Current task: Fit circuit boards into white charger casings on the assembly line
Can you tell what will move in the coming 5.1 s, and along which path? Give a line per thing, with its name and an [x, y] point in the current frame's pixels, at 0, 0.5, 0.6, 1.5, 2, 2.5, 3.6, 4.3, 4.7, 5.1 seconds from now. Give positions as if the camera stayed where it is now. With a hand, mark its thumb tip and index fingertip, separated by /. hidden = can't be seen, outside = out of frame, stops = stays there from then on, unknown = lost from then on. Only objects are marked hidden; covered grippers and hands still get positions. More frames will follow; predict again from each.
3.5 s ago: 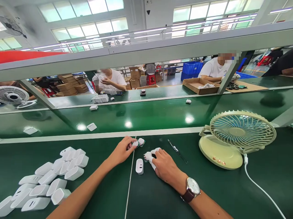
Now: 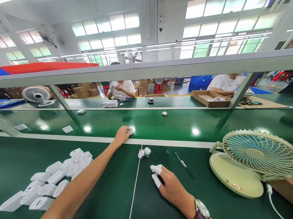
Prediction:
white charger casing: [97, 151] [53, 129] stops
white charger casing: [67, 198] [67, 198] [67, 198] [133, 169] [140, 168] [140, 168] [143, 178] [146, 181] stops
circuit board with white pad: [141, 154] [144, 169] [146, 172] [148, 175] [148, 175] [147, 174] [147, 175] [146, 177] [145, 176] [144, 175]
right hand: [157, 174]/[149, 166] [154, 177]/[147, 167] [151, 180]/[144, 169] [152, 180]/[149, 177] [153, 181]/[149, 179] [152, 179]/[146, 167] [153, 178]/[147, 161] [149, 181]/[143, 172] [152, 180]/[142, 170] [151, 180]/[142, 168]

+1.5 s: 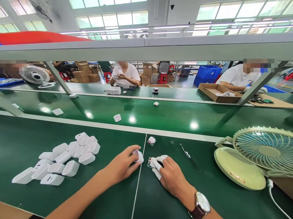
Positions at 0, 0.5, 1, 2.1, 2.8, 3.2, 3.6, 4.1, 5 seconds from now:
white charger casing: [138, 156] [145, 155] [145, 155] [147, 165] [151, 167] [153, 166] [152, 167] [147, 158] [125, 119]
left hand: [137, 161]/[137, 162] [146, 158]/[149, 149] [144, 159]/[147, 147] [148, 166]/[153, 150] [149, 171]/[154, 152] [147, 168]/[151, 163] [148, 166]/[151, 167] [146, 151]/[144, 154] [129, 126]/[128, 120]
right hand: [157, 167]/[154, 165] [157, 168]/[154, 166] [157, 166]/[152, 156] [159, 166]/[155, 150] [156, 169]/[151, 160] [158, 167]/[149, 158] [157, 167]/[149, 156] [161, 161]/[156, 151] [162, 164]/[154, 155]

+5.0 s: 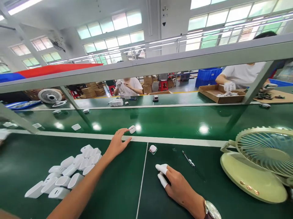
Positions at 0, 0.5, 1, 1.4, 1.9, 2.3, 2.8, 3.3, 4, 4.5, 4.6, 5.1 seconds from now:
white charger casing: [89, 170] [88, 171] [122, 175] [144, 166] [145, 167] [144, 167] [142, 174] [144, 173] [145, 175] [147, 176] [146, 175] [150, 174]
circuit board with white pad: [153, 149] [153, 149] [154, 163] [156, 166] [157, 169] [157, 168] [155, 169] [152, 175] stops
left hand: [129, 136]/[129, 130] [91, 169]/[89, 170] [122, 178]/[122, 182] [148, 171]/[152, 156] [150, 170]/[154, 157] [149, 178]/[150, 154] [149, 186]/[149, 156] [153, 192]/[149, 170] [150, 178]/[151, 167] [152, 182]/[152, 168] [153, 184]/[152, 168] [150, 182]/[150, 172]
right hand: [164, 174]/[155, 164] [156, 160]/[153, 149] [156, 167]/[152, 164] [164, 171]/[153, 162] [164, 177]/[155, 170] [159, 171]/[153, 159] [158, 171]/[153, 159] [155, 177]/[150, 168] [154, 178]/[148, 169] [151, 183]/[148, 166] [150, 184]/[150, 164] [155, 178]/[147, 169]

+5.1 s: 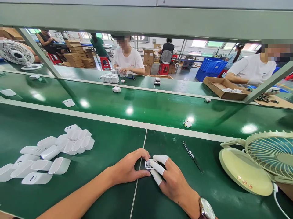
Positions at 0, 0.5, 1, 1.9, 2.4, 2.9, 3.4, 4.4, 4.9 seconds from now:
white charger casing: [150, 164] [150, 151] [155, 160] [205, 182] [199, 181] [201, 184] [136, 113] [104, 112] [104, 112]
white charger casing: [60, 165] [60, 165] [60, 165] [60, 165] [60, 165] [60, 165] [60, 165] [60, 165] [111, 144]
circuit board with white pad: [187, 124] [187, 124] [187, 124] [187, 124] [187, 124] [187, 124] [177, 136] [154, 160] [152, 159]
left hand: [150, 172]/[150, 162] [149, 167]/[151, 170] [149, 155]/[146, 155] [160, 154]/[158, 156] [160, 165]/[159, 163] [160, 165]/[158, 162] [134, 113]/[130, 113] [122, 146]/[121, 139] [113, 149]/[109, 154]
right hand: [156, 169]/[149, 160] [156, 168]/[149, 158] [162, 161]/[157, 150] [161, 167]/[164, 151] [161, 168]/[161, 152] [160, 168]/[161, 151] [159, 164]/[156, 153] [158, 162]/[157, 151] [158, 160]/[152, 154]

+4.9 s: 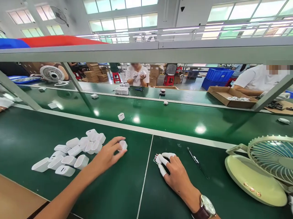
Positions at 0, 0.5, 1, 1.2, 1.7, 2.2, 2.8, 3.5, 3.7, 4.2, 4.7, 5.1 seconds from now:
white charger casing: [123, 145] [149, 153] [147, 155] [147, 155] [147, 155] [147, 155] [147, 156] [149, 161] [150, 162] [150, 163] stops
left hand: [124, 149]/[121, 154] [151, 158]/[149, 160] [148, 160]/[147, 161] [148, 161]/[147, 160] [139, 142]/[139, 142] [137, 137]/[135, 131] [147, 164]/[151, 147] [150, 167]/[156, 153] [151, 167]/[156, 155] [151, 167]/[157, 157] [151, 170]/[158, 158] [153, 172]/[158, 161]
right hand: [163, 162]/[158, 156] [168, 170]/[159, 165] [163, 164]/[158, 152] [163, 164]/[160, 150] [163, 164]/[158, 155] [164, 164]/[159, 155] [164, 164]/[158, 154] [163, 167]/[158, 157] [163, 167]/[160, 153] [163, 168]/[160, 151] [158, 173]/[162, 154] [158, 172]/[155, 167]

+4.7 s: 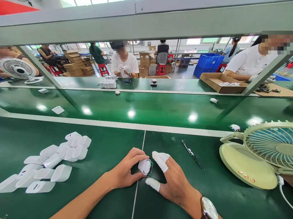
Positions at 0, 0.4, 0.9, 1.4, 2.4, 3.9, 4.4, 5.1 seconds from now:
white charger casing: [144, 166] [143, 167] [145, 165] [145, 163] [149, 165] [112, 119] stops
pile of white charger casings: [52, 161] [52, 161] [52, 161] [52, 161] [52, 161] [52, 161] [63, 157] [71, 150]
left hand: [144, 171]/[150, 158] [146, 174]/[151, 162] [143, 170]/[147, 164] [144, 169]/[147, 172] [148, 171]/[152, 166] [69, 165]/[43, 147] [57, 178]/[35, 156] [56, 150]/[58, 149]
right hand: [150, 176]/[153, 155] [151, 173]/[148, 168] [152, 172]/[146, 166] [154, 171]/[146, 165] [149, 172]/[151, 154] unknown

